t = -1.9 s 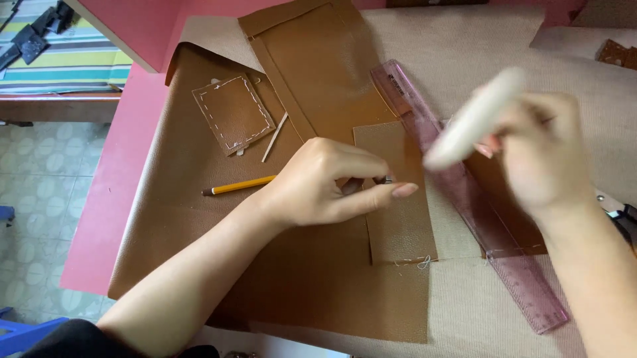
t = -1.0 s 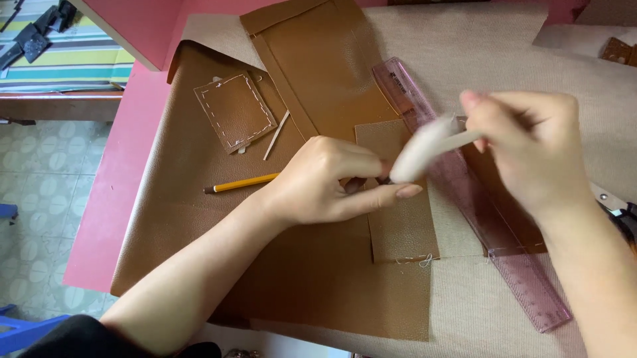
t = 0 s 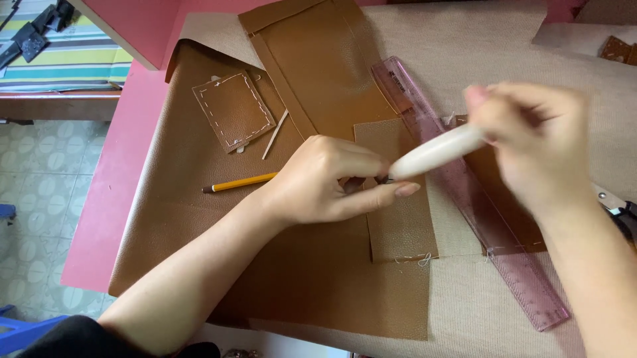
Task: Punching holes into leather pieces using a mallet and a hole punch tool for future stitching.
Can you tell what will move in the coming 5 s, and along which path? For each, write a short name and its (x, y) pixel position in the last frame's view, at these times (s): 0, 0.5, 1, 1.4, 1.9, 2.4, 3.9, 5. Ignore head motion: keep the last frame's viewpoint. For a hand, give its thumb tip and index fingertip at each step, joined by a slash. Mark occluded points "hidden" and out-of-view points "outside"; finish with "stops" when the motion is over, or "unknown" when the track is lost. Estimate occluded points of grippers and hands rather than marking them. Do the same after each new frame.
small white wooden mallet: (440, 150) (409, 142) (390, 136) (389, 139) (393, 137) (394, 135) (385, 163) (385, 161)
left hand: (407, 193)/(371, 195) (407, 191)/(351, 191) (406, 190)/(353, 191) (405, 186)/(348, 189) (404, 187)/(352, 193) (404, 186)/(352, 196) (385, 205)/(394, 205) (394, 167)/(403, 209)
right hand: (473, 89)/(493, 147) (458, 96)/(465, 150) (432, 105)/(468, 171) (429, 107)/(470, 171) (434, 103)/(475, 171) (443, 99)/(478, 168) (425, 126)/(473, 162) (428, 124)/(475, 165)

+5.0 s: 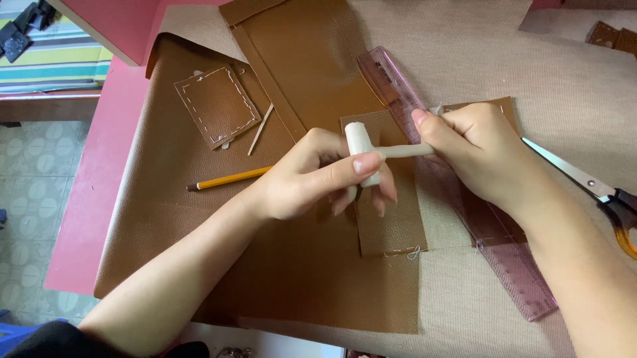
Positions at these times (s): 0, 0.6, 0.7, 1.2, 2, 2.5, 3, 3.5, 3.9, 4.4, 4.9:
left hand: (376, 158)/(389, 201) (370, 150)/(367, 203) (372, 150)/(364, 202) (377, 157)/(359, 206) (377, 160)/(356, 203) (376, 160)/(356, 203) (379, 163)/(358, 203) (377, 158)/(361, 201) (372, 153)/(356, 200) (369, 153)/(350, 206) (359, 147)/(350, 207)
right hand: (415, 114)/(463, 155) (414, 116)/(463, 151) (414, 114)/(463, 152) (414, 108)/(440, 166) (410, 118)/(420, 166) (408, 122)/(429, 169) (407, 121)/(427, 162) (406, 121)/(428, 161) (407, 122)/(427, 159) (406, 121)/(424, 160) (406, 121)/(413, 159)

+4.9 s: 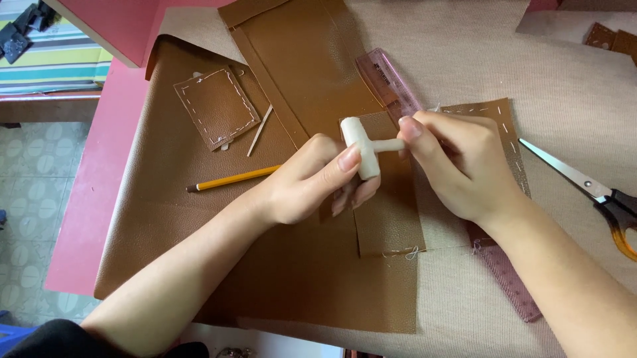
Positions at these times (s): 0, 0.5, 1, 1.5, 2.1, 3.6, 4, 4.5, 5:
small white wooden mallet: (366, 147) (366, 144) (383, 161) (402, 161) (400, 155) (413, 151) (400, 172) (405, 158) (403, 160)
metal hole punch tool: hidden hidden hidden hidden (352, 198) (371, 185) stops
left hand: (357, 150)/(349, 208) (355, 156)/(351, 208) (349, 175)/(348, 211) (356, 195)/(352, 208) (395, 232)/(349, 212) (394, 182)/(376, 186) (390, 189)/(370, 187) (395, 181)/(373, 185) (395, 182)/(375, 187)
right hand: (405, 124)/(411, 161) (408, 125)/(407, 161) (419, 118)/(428, 168) (432, 108)/(438, 176) (425, 110)/(437, 173) (440, 106)/(441, 168) (430, 118)/(427, 171) (439, 107)/(438, 167) (438, 108)/(439, 167)

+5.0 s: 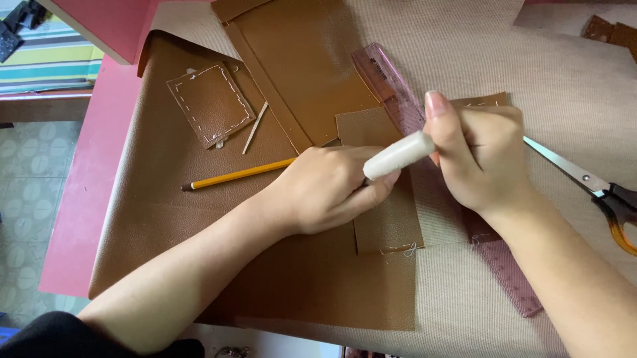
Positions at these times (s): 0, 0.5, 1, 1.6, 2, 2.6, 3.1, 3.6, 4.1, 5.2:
small white wooden mallet: (400, 155) (396, 155) (384, 165) (408, 156) (476, 139) (410, 152) (411, 153) (407, 167) (402, 152) (400, 150)
right hand: (435, 102)/(436, 162) (428, 105)/(433, 167) (419, 112)/(423, 165) (441, 100)/(435, 155) (466, 96)/(456, 152) (438, 107)/(440, 160) (446, 103)/(442, 158) (442, 107)/(438, 160) (430, 110)/(435, 167) (425, 106)/(436, 168)

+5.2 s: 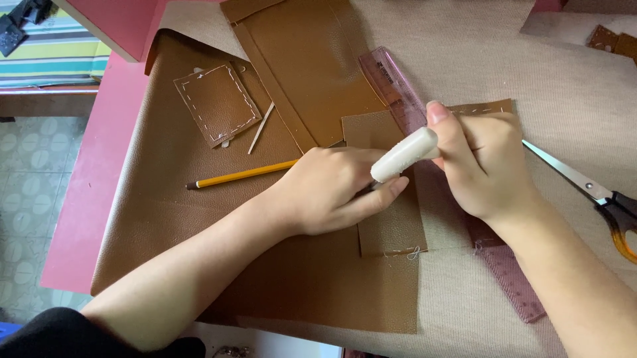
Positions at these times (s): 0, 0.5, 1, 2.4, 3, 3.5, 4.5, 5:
small white wooden mallet: (406, 154) (405, 155) (405, 155) (407, 160) (418, 163) (430, 165) (406, 153) (404, 149)
left hand: (400, 187)/(375, 187) (402, 187)/(376, 188) (399, 190)/(375, 191) (391, 190)/(384, 201) (388, 190)/(383, 200) (382, 190)/(384, 201) (404, 193)/(379, 193) (394, 197)/(377, 188)
right hand: (432, 111)/(441, 173) (433, 112)/(442, 173) (432, 112)/(442, 173) (441, 118)/(445, 172) (447, 115)/(441, 165) (458, 115)/(447, 162) (437, 110)/(444, 170) (435, 109)/(442, 169)

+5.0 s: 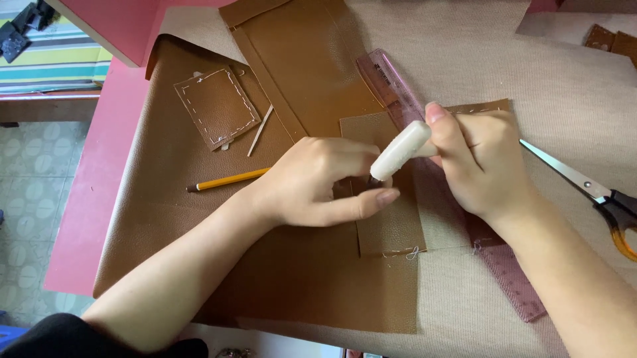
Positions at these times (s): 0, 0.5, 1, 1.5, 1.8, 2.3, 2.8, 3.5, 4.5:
small white wooden mallet: (402, 150) (399, 150) (397, 152) (397, 152) (405, 136) (413, 98) (381, 127) stops
metal hole punch tool: (373, 182) (373, 184) (370, 183) (370, 182) (369, 175) (370, 171) (365, 168) stops
left hand: (391, 197)/(374, 189) (388, 194)/(366, 196) (389, 195)/(366, 214) (388, 193)/(363, 210) (388, 188)/(369, 209) (389, 184)/(374, 205) (388, 182)/(372, 203) stops
right hand: (431, 110)/(440, 169) (429, 111)/(437, 171) (429, 112)/(438, 171) (428, 112)/(439, 172) (437, 102)/(446, 166) (425, 100)/(454, 160) (396, 127)/(444, 166) (395, 130)/(448, 161) (400, 122)/(452, 160)

